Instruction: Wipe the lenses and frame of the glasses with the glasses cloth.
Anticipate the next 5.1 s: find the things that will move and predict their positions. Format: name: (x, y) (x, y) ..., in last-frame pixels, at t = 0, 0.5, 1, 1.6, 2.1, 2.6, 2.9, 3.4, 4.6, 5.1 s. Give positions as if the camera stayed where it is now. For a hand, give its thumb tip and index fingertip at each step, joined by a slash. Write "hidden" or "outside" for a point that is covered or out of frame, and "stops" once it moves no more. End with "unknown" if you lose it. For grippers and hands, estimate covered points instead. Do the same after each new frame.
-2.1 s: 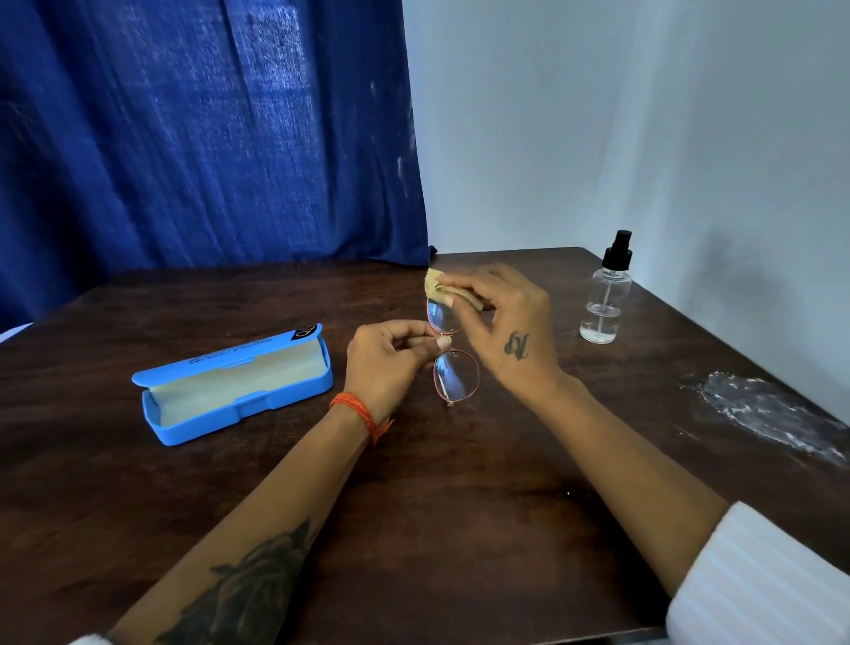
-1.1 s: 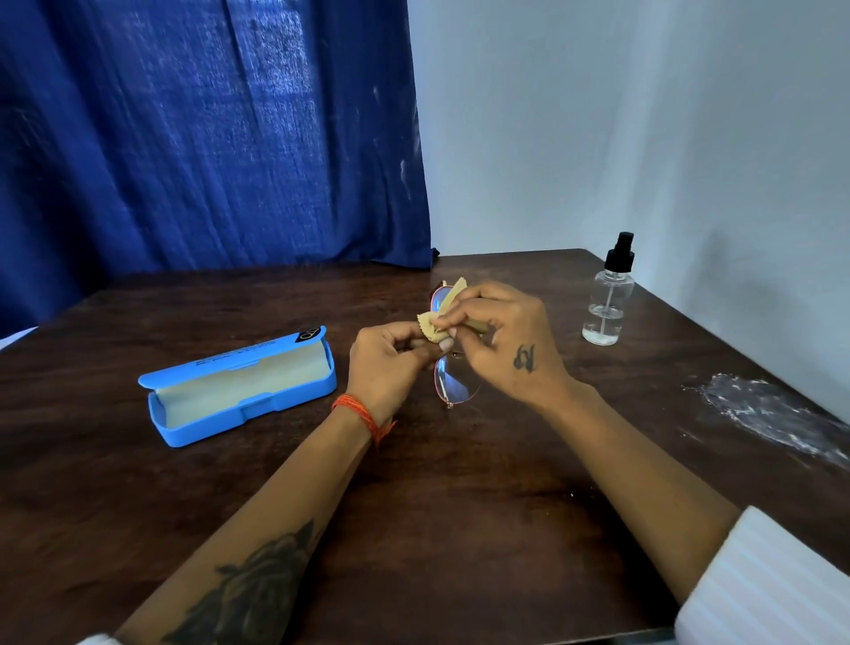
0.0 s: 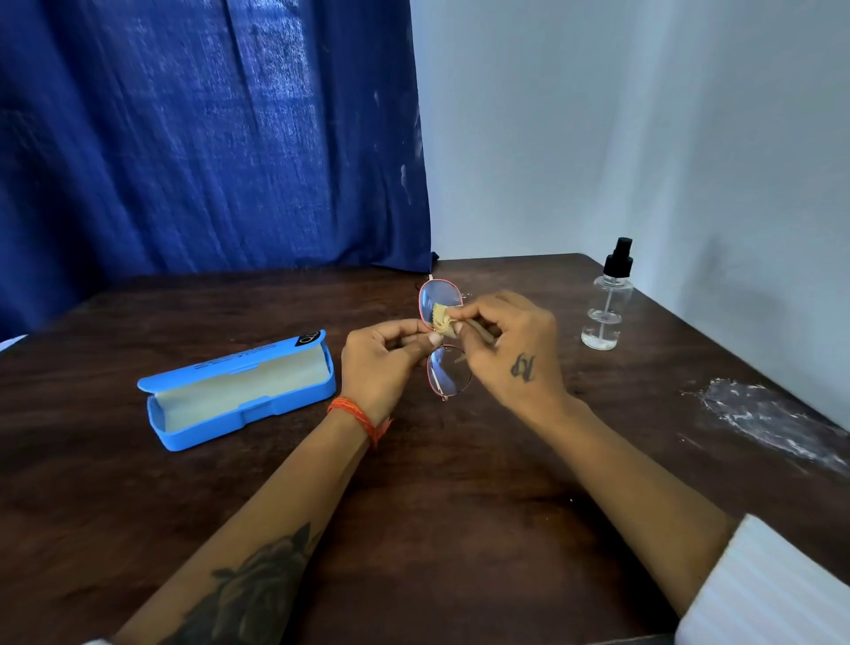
thin pink-rimmed glasses: (440, 340) (432, 322) (413, 311) (443, 325) (418, 312) (407, 311) (407, 314) (407, 328) (422, 329) (392, 316)
yellow glasses cloth: (448, 321) (471, 323) (450, 350) (468, 283) (448, 325) (444, 367) (468, 364) (533, 339) (516, 275) (498, 302)
left hand: (440, 338)/(440, 325) (425, 323)/(424, 310) (409, 315)/(408, 302) (435, 325)/(441, 311) (410, 317)/(415, 302) (398, 313)/(406, 301) (397, 313)/(404, 303) (396, 325)/(405, 317) (411, 326)/(421, 313) (385, 313)/(388, 306)
right hand: (466, 322)/(453, 311) (473, 308)/(462, 295) (453, 334)/(448, 321) (484, 275)/(475, 257) (455, 316)/(444, 298) (462, 366)/(446, 356) (488, 353)/(462, 343) (550, 326)/(538, 314) (534, 286)/(530, 269) (497, 313)/(495, 290)

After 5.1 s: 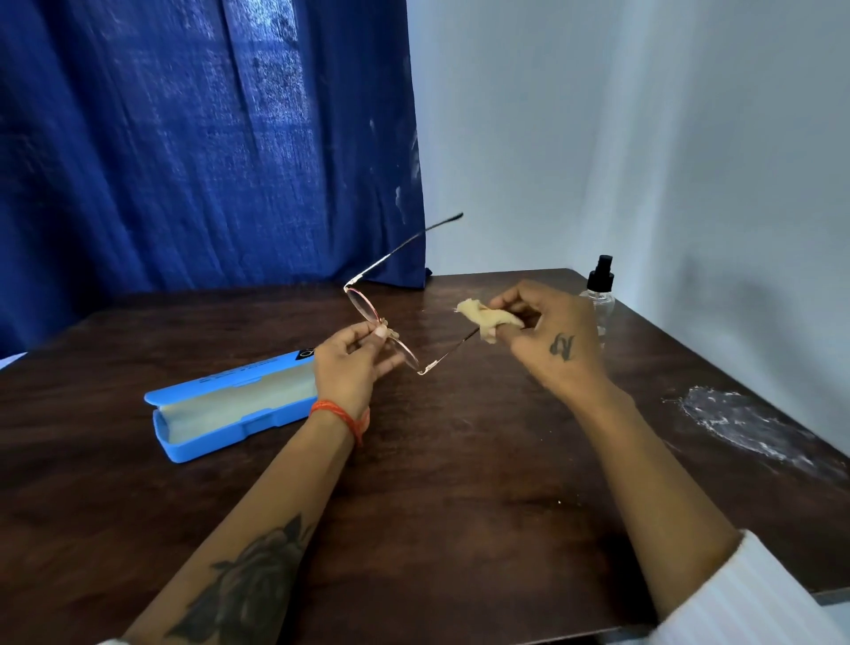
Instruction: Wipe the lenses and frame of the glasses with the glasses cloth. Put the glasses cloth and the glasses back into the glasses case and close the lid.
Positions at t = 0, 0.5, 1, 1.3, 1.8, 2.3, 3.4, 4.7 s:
thin pink-rimmed glasses: (388, 331) (390, 332) (396, 331) (416, 332) (441, 345) (454, 363) (457, 377) hidden
yellow glasses cloth: (487, 318) (448, 438) (461, 438) stops
left hand: (381, 329)/(384, 322) (385, 334)/(385, 324) (394, 336)/(394, 328) (393, 321)/(390, 312) (382, 322)/(389, 314) (406, 346)/(420, 327) (403, 401)/(427, 387) (459, 405)/(462, 379)
right hand: (487, 328)/(485, 307) (468, 459)/(428, 430) (456, 343)/(452, 336) (473, 336)/(470, 323) (493, 325)/(493, 301) (494, 349)/(477, 347) (517, 398)/(509, 394) (442, 375)/(450, 383)

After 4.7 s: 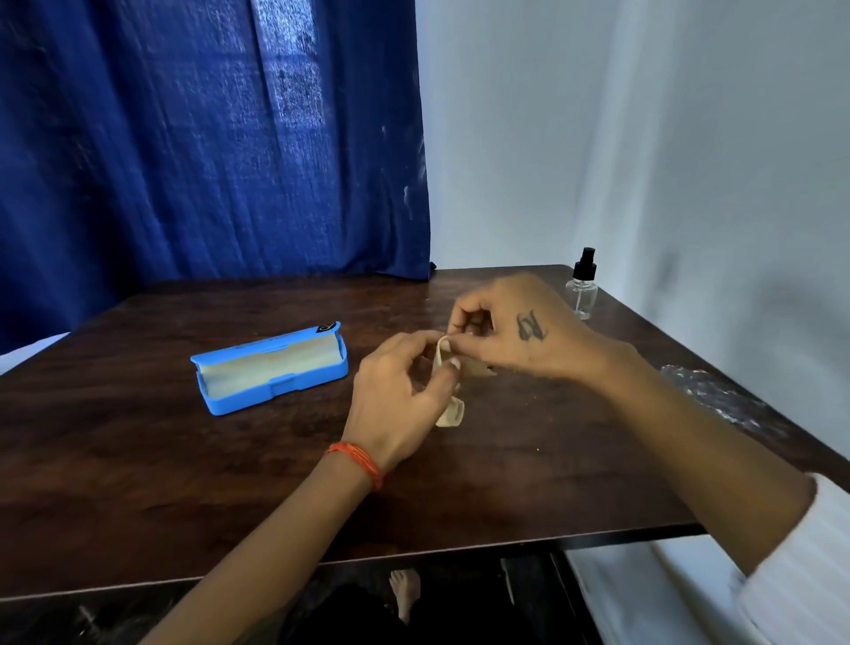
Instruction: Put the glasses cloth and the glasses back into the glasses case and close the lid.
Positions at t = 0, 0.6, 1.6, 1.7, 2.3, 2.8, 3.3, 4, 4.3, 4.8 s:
yellow glasses cloth: (452, 379) (410, 400) (398, 424) (398, 424) (398, 424) (398, 424) (381, 416) (260, 384) (258, 386) (269, 383)
left hand: (454, 361)/(457, 343) (361, 415)/(373, 413) (270, 369)/(270, 343) (260, 359)/(238, 317) (234, 327)/(223, 335) (236, 328)/(224, 340) (244, 333)/(235, 341) (239, 329)/(237, 350) stops
right hand: (440, 337)/(447, 344) (464, 359)/(470, 369) (443, 376)/(423, 364) (375, 383)/(364, 361) (279, 416)/(287, 369) (403, 388)/(394, 376) (403, 419)/(400, 414) (281, 373)/(276, 370) (297, 368)/(285, 363) (321, 356)/(307, 361)

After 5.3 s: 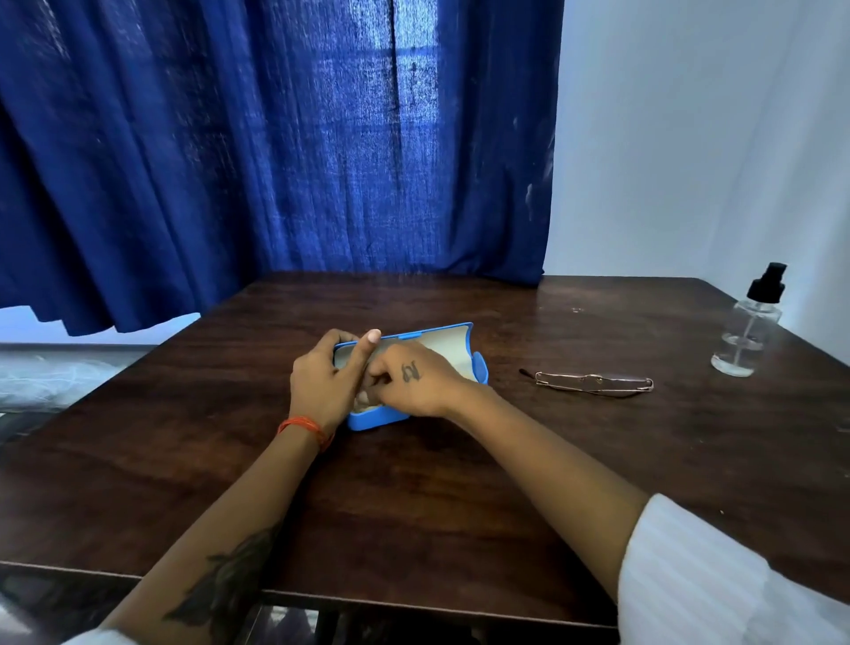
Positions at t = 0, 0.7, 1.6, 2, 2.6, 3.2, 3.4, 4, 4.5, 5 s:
thin pink-rimmed glasses: (591, 383) (591, 383) (591, 383) (594, 390) (558, 327) (419, 363) (416, 368) (414, 382) hidden hidden
yellow glasses cloth: (369, 400) (410, 392) (410, 392) (410, 392) (410, 392) (410, 392) (410, 392) (410, 392) hidden hidden
left hand: (374, 334)/(365, 349) (379, 337)/(369, 345) (384, 338)/(373, 348) (387, 342)/(375, 348) (386, 338)/(375, 349) (370, 329)/(371, 348) (369, 327)/(371, 345) (384, 337)/(380, 352) (398, 388)/(399, 360) (409, 405)/(408, 365)
right hand: (366, 393)/(367, 402) (408, 432)/(399, 381) (588, 341)/(603, 394) (598, 365)/(601, 392) (559, 330)/(559, 331) (426, 343)/(416, 346) (421, 345)/(410, 351) (422, 352)/(411, 345) (463, 359)/(454, 339) (454, 383)/(456, 346)

